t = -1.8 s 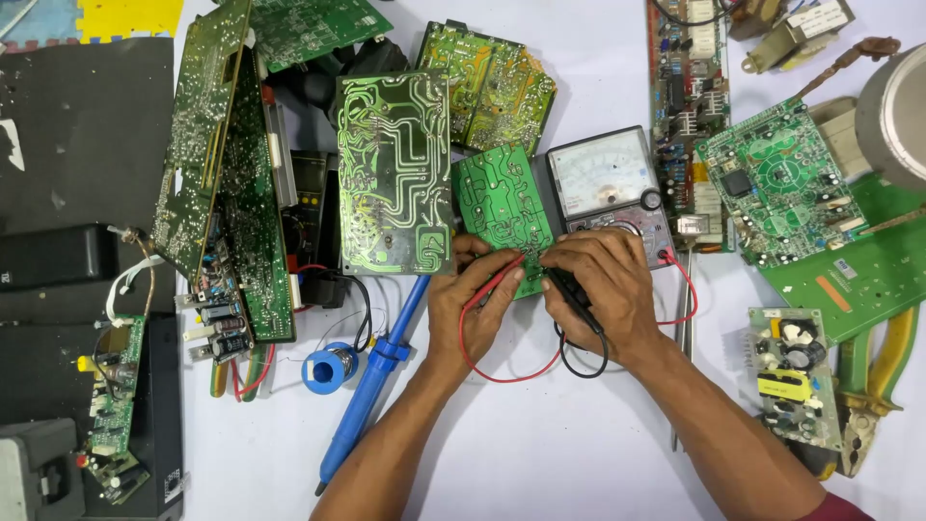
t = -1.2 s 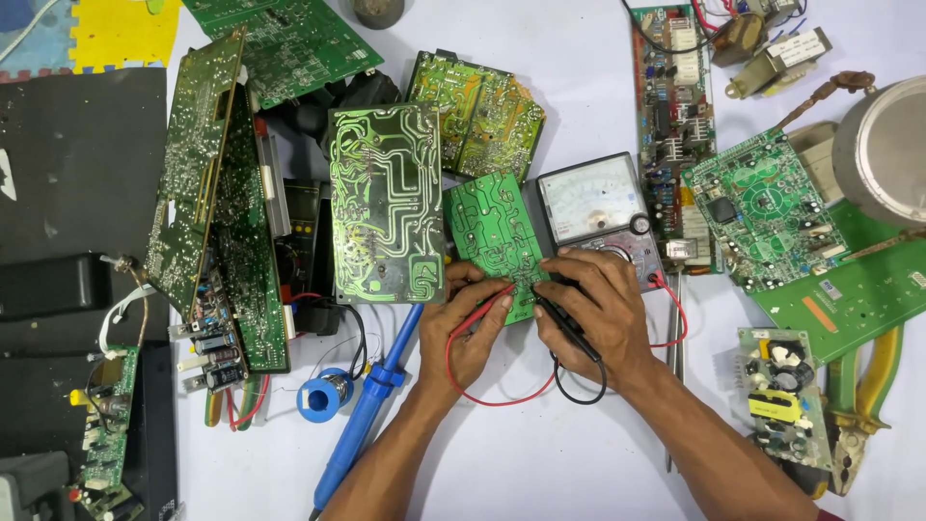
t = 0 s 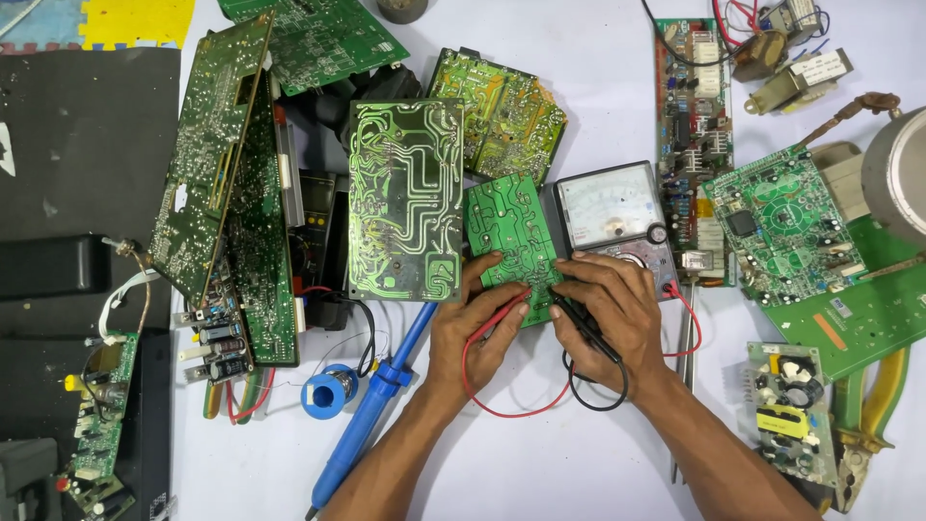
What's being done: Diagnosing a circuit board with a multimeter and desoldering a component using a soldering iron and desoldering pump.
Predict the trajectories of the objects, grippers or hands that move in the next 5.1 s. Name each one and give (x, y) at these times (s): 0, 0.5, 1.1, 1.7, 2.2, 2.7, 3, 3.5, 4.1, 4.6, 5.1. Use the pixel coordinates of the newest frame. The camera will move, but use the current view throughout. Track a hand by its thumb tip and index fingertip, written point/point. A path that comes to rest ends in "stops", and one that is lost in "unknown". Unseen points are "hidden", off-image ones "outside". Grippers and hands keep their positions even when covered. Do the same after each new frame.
red multimeter probe: (499, 314) (492, 321) (497, 320) (492, 317) (500, 317) (505, 317) (503, 318) (499, 324) (505, 320) (476, 320) (471, 325)
left hand: (527, 303)/(529, 286) (524, 303)/(527, 284) (528, 306)/(530, 285) (524, 300)/(525, 277) (529, 304)/(528, 283) (534, 307)/(536, 286) (530, 310)/(534, 288) (532, 314)/(538, 295) (532, 311)/(536, 289) (508, 302)/(514, 293) (505, 303)/(512, 301)
right hand: (550, 302)/(551, 293) (550, 301)/(553, 292) (552, 309)/(555, 302) (547, 300)/(550, 291) (550, 300)/(555, 293) (559, 299)/(559, 288) (560, 301)/(560, 292) (559, 300)/(560, 291) (564, 310)/(567, 305) (547, 311)/(547, 298) (538, 316)/(539, 302)

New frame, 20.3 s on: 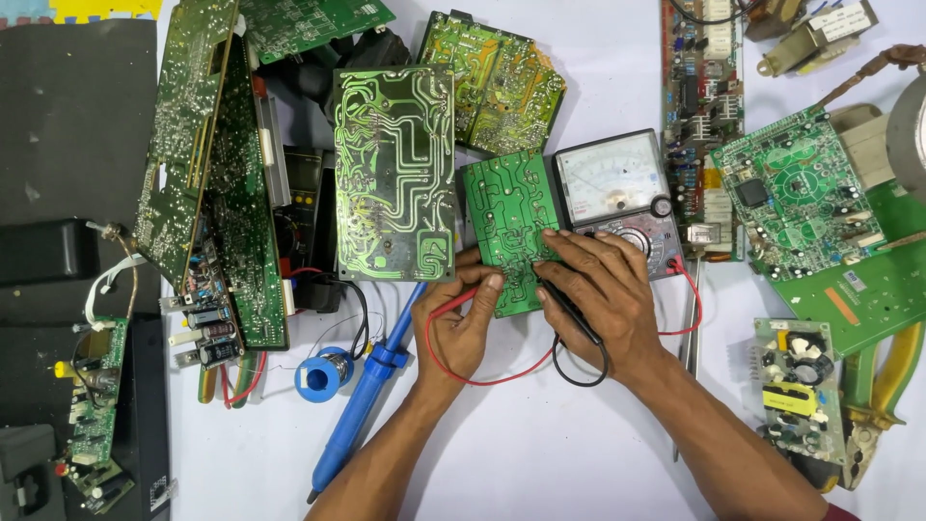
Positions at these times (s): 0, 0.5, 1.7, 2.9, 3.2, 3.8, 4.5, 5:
right hand: (536, 286)/(533, 270) (528, 301)/(524, 284) (528, 300)/(528, 286) (532, 297)/(530, 280) (532, 300)/(529, 281) (531, 297)/(530, 281) (534, 299)/(530, 282) (529, 307)/(528, 291)

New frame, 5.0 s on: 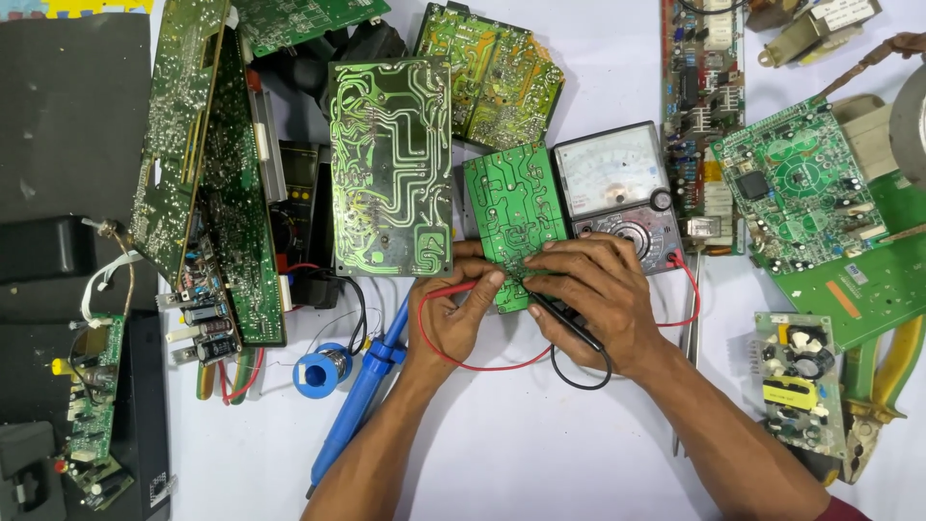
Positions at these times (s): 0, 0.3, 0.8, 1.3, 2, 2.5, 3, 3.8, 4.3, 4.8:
right hand: (527, 304)/(525, 287) (528, 300)/(527, 286) (536, 293)/(532, 281) (534, 288)/(528, 274) (533, 298)/(531, 281) (536, 295)/(535, 281) (539, 294)/(538, 282) (540, 294)/(539, 277) (545, 284)/(542, 270) (540, 286)/(538, 274)

